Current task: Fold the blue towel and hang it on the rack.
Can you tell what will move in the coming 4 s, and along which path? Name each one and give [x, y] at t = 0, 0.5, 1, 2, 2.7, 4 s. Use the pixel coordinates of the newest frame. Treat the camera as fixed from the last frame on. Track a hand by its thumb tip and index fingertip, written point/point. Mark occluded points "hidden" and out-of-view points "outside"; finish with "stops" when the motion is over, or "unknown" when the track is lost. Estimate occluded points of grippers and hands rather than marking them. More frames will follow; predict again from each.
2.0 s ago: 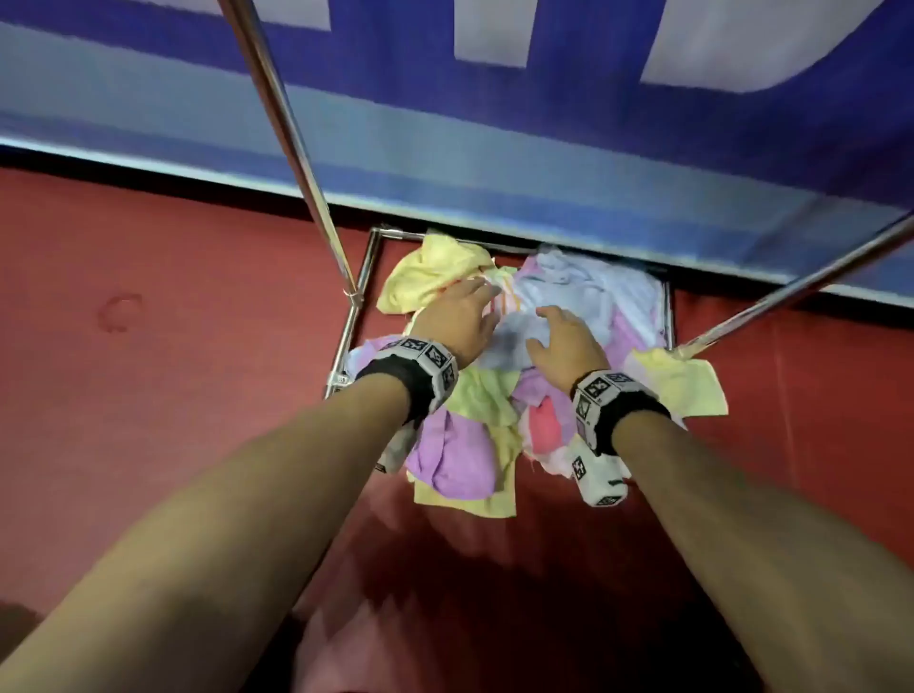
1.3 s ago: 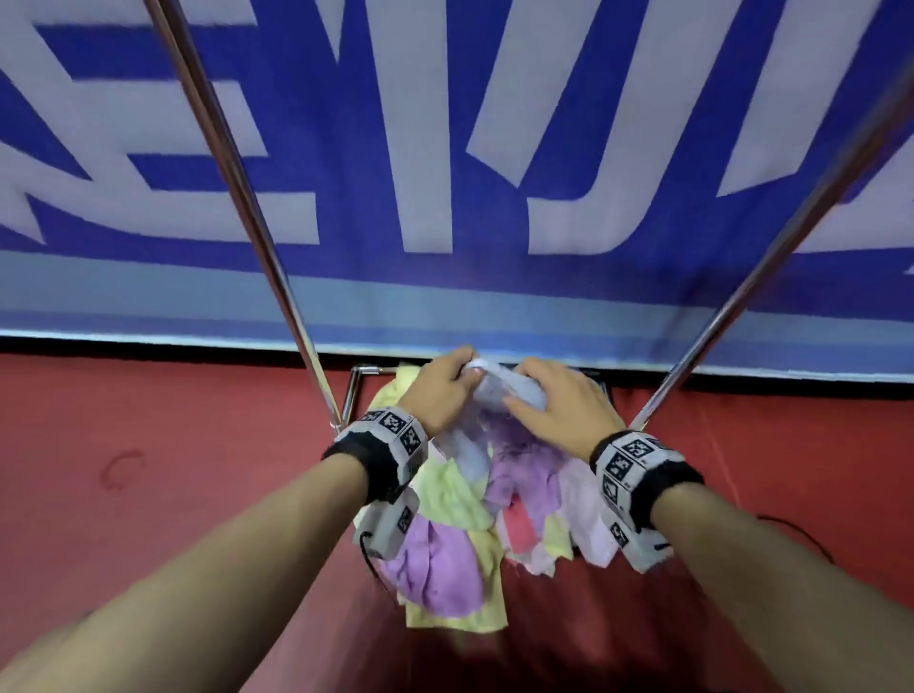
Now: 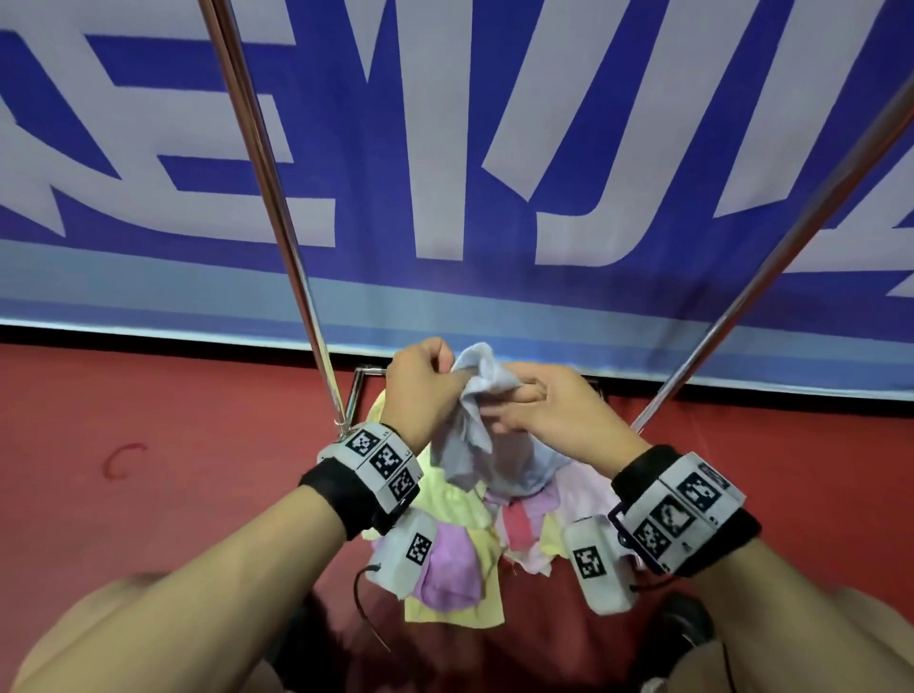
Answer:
light blue towel: [486, 436] [510, 433] [530, 396] [540, 436] [534, 419] [511, 432]
left hand: [468, 374]/[444, 376] [464, 381]/[463, 380] [531, 372]/[506, 351] [535, 400]/[524, 391] [500, 385]/[480, 381] [503, 357]/[498, 357]
right hand: [502, 420]/[482, 402] [517, 401]/[540, 392] [519, 349]/[527, 333] [529, 395]/[549, 394] [577, 349]/[576, 367] [506, 397]/[498, 375]

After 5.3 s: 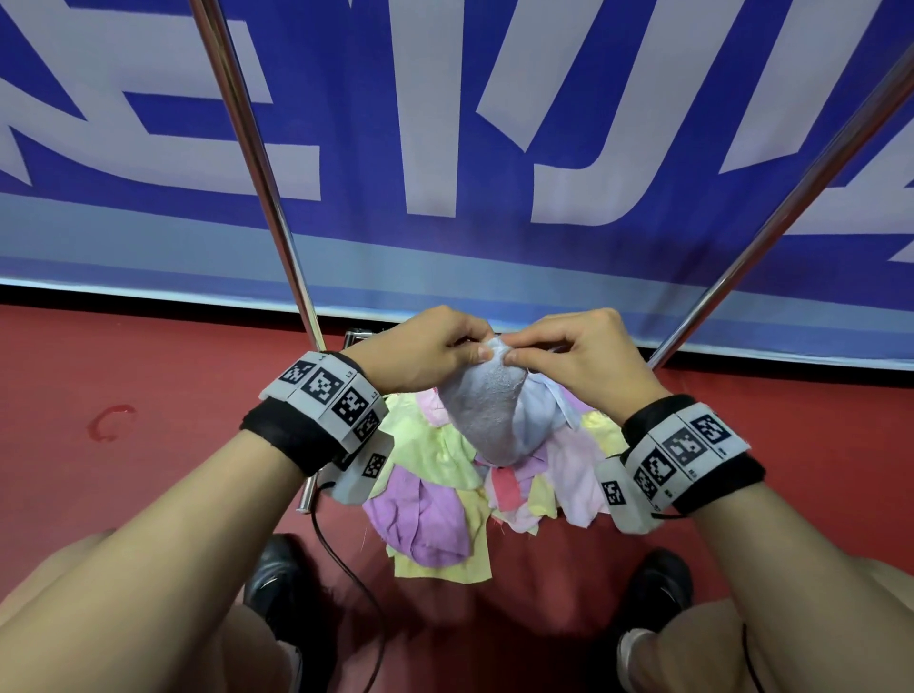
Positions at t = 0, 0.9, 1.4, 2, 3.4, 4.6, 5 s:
light blue towel: [497, 400] [499, 398] [505, 362] [521, 323] [516, 354] [499, 374] [472, 384]
left hand: [488, 351]/[492, 358] [488, 344]/[496, 336] [508, 304]/[511, 287] [508, 283]/[501, 309] [494, 310]/[485, 324] [489, 263]/[498, 282] [475, 262]/[454, 292]
right hand: [507, 359]/[503, 342] [526, 347]/[518, 330] [503, 349]/[509, 317] [534, 279]/[506, 308] [544, 276]/[549, 318] [541, 276]/[496, 313] [506, 285]/[488, 305]

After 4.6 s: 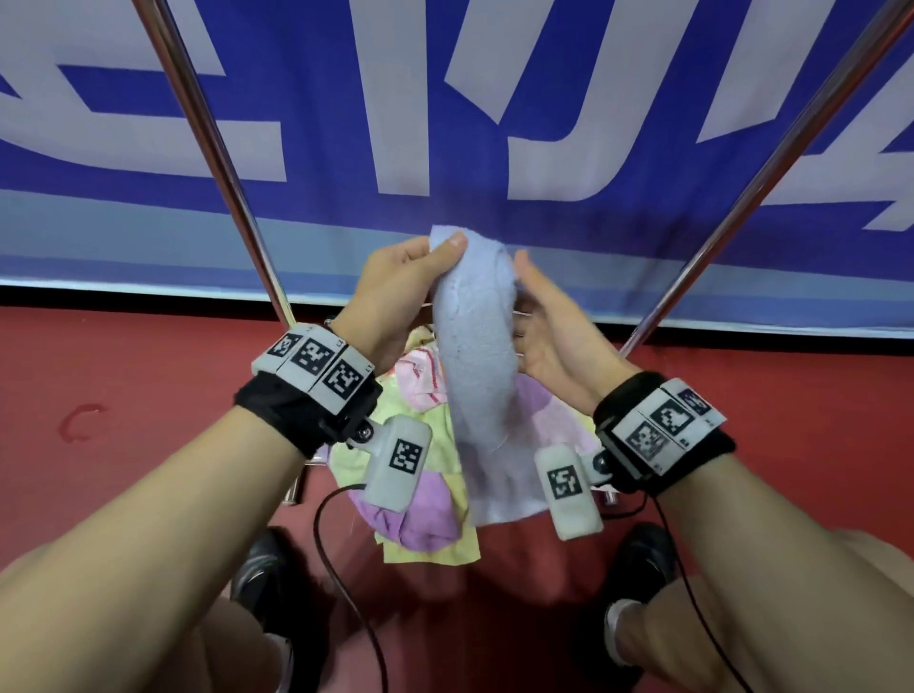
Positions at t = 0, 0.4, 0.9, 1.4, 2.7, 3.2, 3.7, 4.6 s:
light blue towel: [477, 357] [448, 369] [469, 344] [468, 351] [462, 326] [266, 171] [140, 23] hidden
left hand: [462, 241]/[472, 262] [447, 241]/[427, 273] [435, 239]/[427, 285] [459, 271]/[461, 280] [455, 261]/[456, 266] outside outside unknown
right hand: [516, 254]/[471, 294] [480, 264]/[463, 286] [500, 258]/[501, 304] [499, 272]/[479, 291] [495, 228]/[466, 246] outside outside unknown

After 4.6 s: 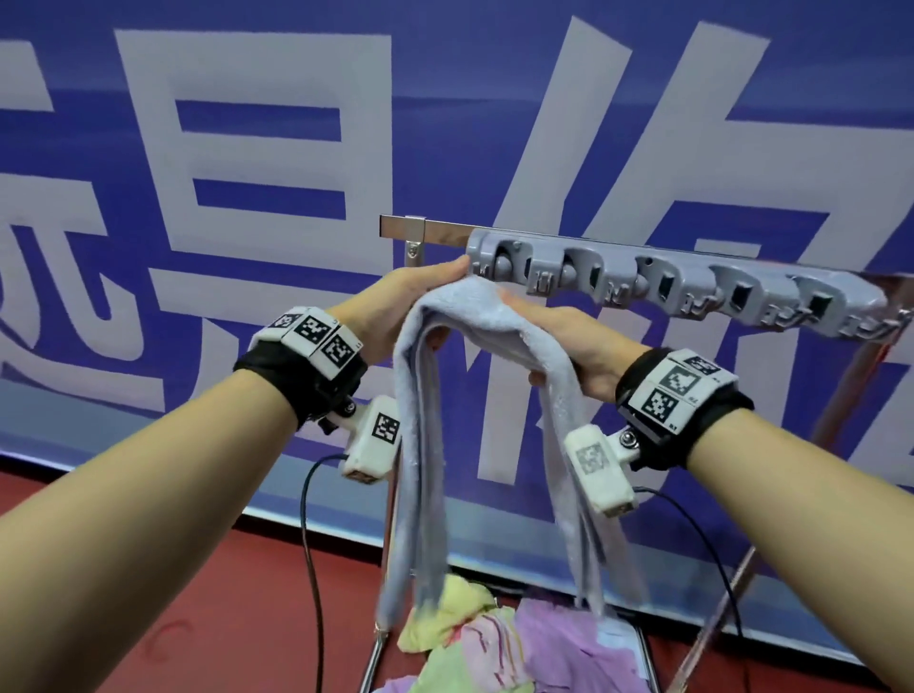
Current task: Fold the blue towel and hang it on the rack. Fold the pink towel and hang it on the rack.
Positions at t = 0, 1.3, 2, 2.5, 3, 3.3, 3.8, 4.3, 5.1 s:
light blue towel: [468, 314] [478, 379] [466, 474] stops
pink striped towel: [496, 650] [496, 650] [496, 650] [498, 651] [512, 634] [554, 639] outside outside outside
left hand: [471, 265]/[473, 305] [456, 318]/[448, 346] [472, 602]/[465, 614] [488, 650]/[488, 638] [509, 594]/[510, 606] [527, 528]/[534, 542] [587, 630]/[569, 637] [556, 638]/[542, 651] [551, 653]/[548, 658]
right hand: [497, 292]/[486, 328] [498, 326]/[501, 353] [524, 662]/[522, 653] [513, 667]/[514, 667] [521, 601]/[523, 610] [547, 614]/[572, 645] [547, 670]/[547, 647] [612, 593]/[613, 603] outside/[570, 675]

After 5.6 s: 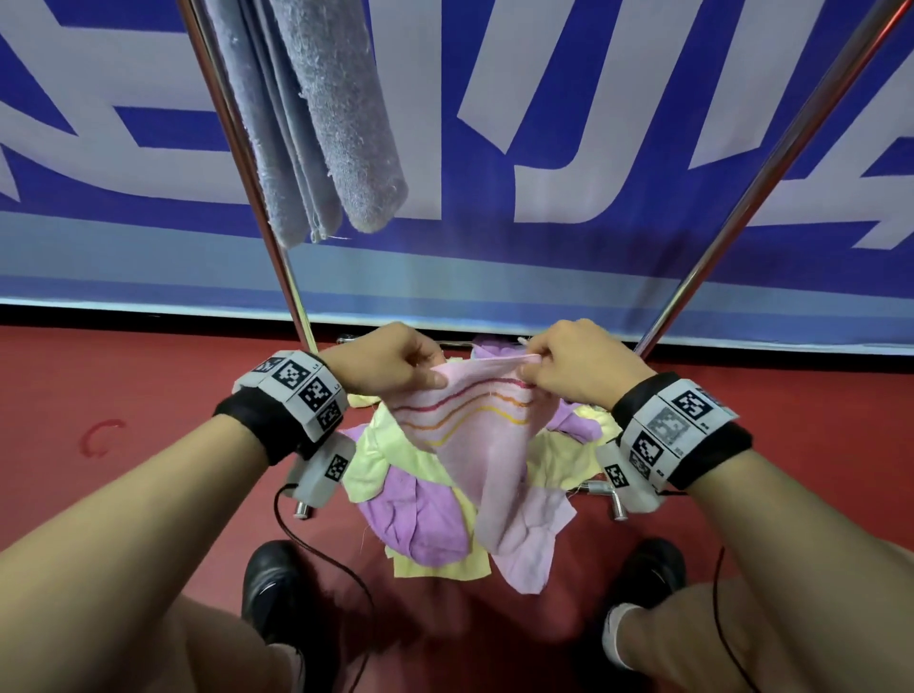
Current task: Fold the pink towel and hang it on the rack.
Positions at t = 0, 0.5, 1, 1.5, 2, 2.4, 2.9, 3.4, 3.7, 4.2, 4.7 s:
pink striped towel: [488, 436] [507, 465] [493, 426] [482, 428] [493, 438] [494, 442] [487, 454] [497, 437] [506, 423] [499, 416] [487, 392]
left hand: [441, 381]/[432, 385] [463, 407]/[459, 409] [462, 350]/[455, 347] [435, 333]/[430, 344] [437, 388]/[470, 381] [443, 372]/[478, 362] [460, 356]/[467, 354] [472, 344]/[454, 320] [473, 331]/[452, 319] [491, 336]/[496, 335] [468, 287]/[471, 295]
right hand: [523, 372]/[547, 379] [509, 394]/[521, 397] [513, 330]/[540, 309] [510, 361]/[518, 361] [525, 340]/[526, 346] [494, 356]/[506, 357] [477, 385]/[476, 367] [474, 359]/[496, 371] [493, 328]/[511, 343] [500, 313]/[501, 311] [485, 339]/[474, 337]

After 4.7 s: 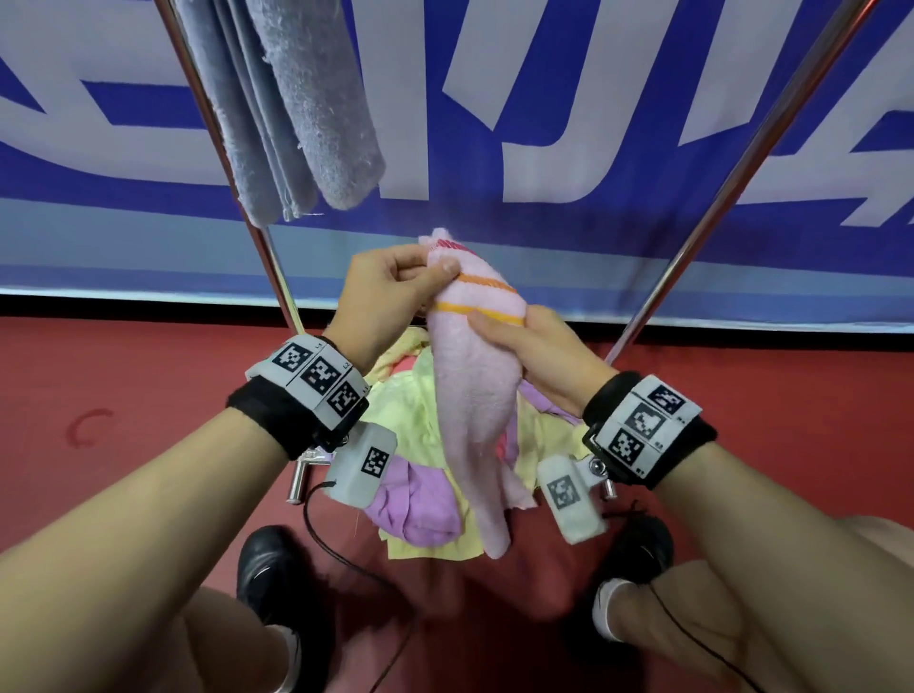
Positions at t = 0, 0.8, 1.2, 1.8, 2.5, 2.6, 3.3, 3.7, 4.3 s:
pink striped towel: [474, 372] [489, 357] [488, 354] [488, 345] [502, 330] [503, 335] [475, 348] [459, 378] [449, 358]
left hand: [454, 266]/[457, 273] [467, 310]/[457, 309] [470, 302]/[461, 317] [466, 331]/[447, 334] [475, 318]/[474, 328] [474, 317]/[472, 310] [459, 293]/[457, 294] [456, 325]/[437, 323] [427, 278]/[419, 297]
right hand: [472, 318]/[461, 317] [512, 265]/[496, 264] [532, 245]/[505, 257] [511, 242]/[503, 252] [527, 243]/[516, 239] [526, 248]/[514, 242] [488, 288]/[461, 296] [464, 291]/[460, 290] [468, 299]/[464, 312]

